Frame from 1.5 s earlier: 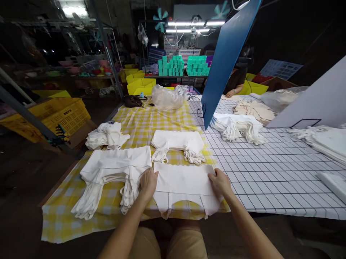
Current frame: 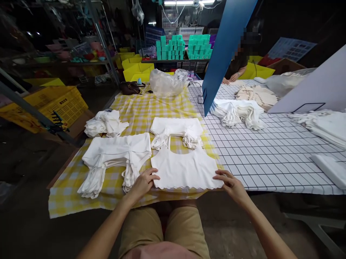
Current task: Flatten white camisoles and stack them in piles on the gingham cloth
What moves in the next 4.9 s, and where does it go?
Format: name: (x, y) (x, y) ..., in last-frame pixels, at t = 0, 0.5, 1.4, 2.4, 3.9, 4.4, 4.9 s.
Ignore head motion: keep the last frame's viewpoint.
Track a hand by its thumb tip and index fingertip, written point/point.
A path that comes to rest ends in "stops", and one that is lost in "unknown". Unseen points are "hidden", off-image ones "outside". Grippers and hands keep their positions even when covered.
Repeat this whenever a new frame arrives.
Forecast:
white camisole: (185, 170) (187, 156) (119, 125) (180, 127) (186, 174) (187, 173) (134, 160)
left hand: (150, 180)/(160, 181) (150, 149)/(152, 147) (68, 107)/(78, 115) (149, 107)/(149, 114) (153, 186)/(159, 188) (154, 177)/(158, 177) (76, 152)/(81, 152)
right hand: (222, 183)/(213, 179) (230, 146)/(226, 149) (169, 99)/(175, 107) (222, 114)/(225, 116) (224, 184)/(220, 183) (227, 175)/(222, 174) (203, 151)/(202, 147)

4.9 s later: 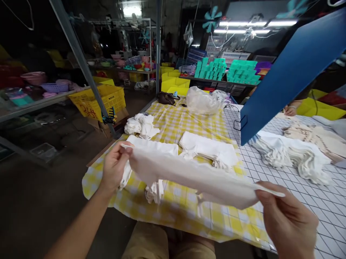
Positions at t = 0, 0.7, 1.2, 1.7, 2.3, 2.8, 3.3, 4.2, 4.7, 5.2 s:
white camisole: (189, 176) (151, 153) (151, 153) (148, 152) stops
white camisole: (208, 149) (208, 149) (208, 149) (208, 149) (208, 147) (209, 148) (209, 148) (252, 160) (213, 201) (211, 198)
left hand: (132, 148)/(132, 148) (130, 136)/(132, 136) (131, 136)/(131, 137) (137, 136)/(136, 130) (181, 138)/(182, 137) (186, 137)/(186, 137) (190, 133)/(189, 132) (205, 122)/(201, 122) (183, 172)/(183, 170) (182, 167)/(181, 167)
right hand: (256, 191)/(255, 187) (175, 145)/(175, 149) (176, 146)/(178, 148) (187, 148)/(188, 144) (233, 152)/(237, 152) (232, 150)/(231, 149) (231, 150)/(230, 151) (325, 172)/(316, 176) (251, 204)/(250, 207) (245, 194)/(246, 198)

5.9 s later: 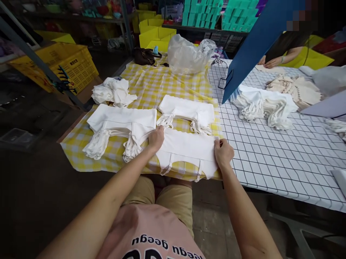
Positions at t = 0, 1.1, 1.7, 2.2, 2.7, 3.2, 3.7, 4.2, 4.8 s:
white camisole: (188, 150) (189, 152) (186, 150) (188, 149) (188, 150) (190, 153) (215, 96) (184, 155) (185, 155)
left hand: (162, 129)/(162, 129) (171, 158)/(176, 150) (194, 164)/(203, 157) (195, 159)/(200, 150) (163, 133)/(157, 130) (164, 133)/(162, 136) (156, 90)/(159, 92) (148, 159)/(155, 160) (146, 161)/(156, 161)
right hand: (216, 141)/(216, 143) (163, 185)/(163, 186) (193, 183)/(194, 180) (209, 204)/(209, 196) (217, 143)/(221, 144) (220, 145)/(222, 149) (268, 105)/(265, 109) (221, 172)/(215, 168) (221, 174)/(214, 169)

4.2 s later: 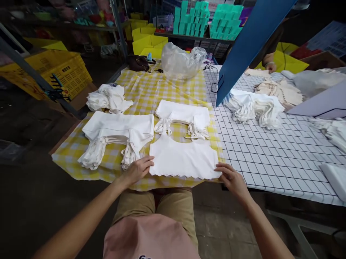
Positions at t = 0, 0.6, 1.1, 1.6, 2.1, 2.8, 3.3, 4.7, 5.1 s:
white camisole: (184, 159) (185, 159) (187, 161) (189, 153) (184, 153) stops
left hand: (148, 165)/(155, 165) (146, 168)/(156, 166) (143, 163)/(155, 161) (153, 134)/(153, 139) (172, 170)/(167, 168) (171, 177)/(167, 183) (165, 139)/(163, 145) (161, 165)/(158, 166) (159, 172)/(158, 174)
right hand: (221, 173)/(214, 170) (221, 176)/(213, 171) (232, 173)/(226, 169) (230, 141)/(232, 149) (196, 168)/(199, 170) (201, 177)/(199, 176) (206, 152)/(209, 154) (210, 172)/(209, 168) (211, 182)/(210, 176)

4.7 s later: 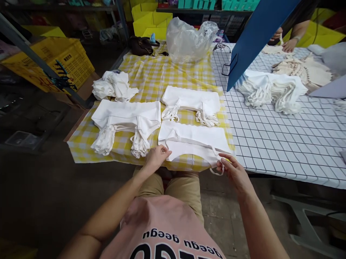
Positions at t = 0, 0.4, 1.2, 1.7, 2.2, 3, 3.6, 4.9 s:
left hand: (170, 152)/(166, 152) (168, 158)/(167, 160) (172, 160)/(169, 163) (173, 163)/(172, 164) (163, 171)/(164, 171) (171, 151)/(169, 153) (173, 161)/(171, 164) (169, 129)/(167, 128)
right hand: (221, 158)/(219, 155) (221, 167)/(220, 162) (223, 165)/(222, 161) (226, 164)/(226, 160) (224, 164)/(221, 164) (224, 167)/(221, 165) (227, 165)/(224, 164) (220, 132)/(224, 129)

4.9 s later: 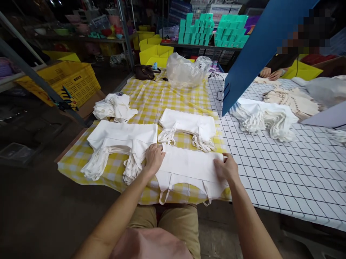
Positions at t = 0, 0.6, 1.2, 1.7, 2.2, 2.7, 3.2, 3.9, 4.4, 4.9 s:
white camisole: (190, 169) (204, 149) (185, 176) (178, 188) (91, 191) (87, 141) (117, 135) (119, 128) stops
left hand: (164, 152)/(162, 151) (163, 128)/(161, 132) (148, 177)/(157, 177) (136, 155)/(141, 153) (22, 165)/(36, 162) (81, 118)/(86, 120) (103, 120)/(105, 122) (110, 117)/(109, 113) (166, 111)/(165, 111) (166, 110)/(165, 110)
right hand: (216, 158)/(221, 154) (243, 143)/(243, 143) (222, 189)/(217, 188) (245, 171)/(243, 170) unknown

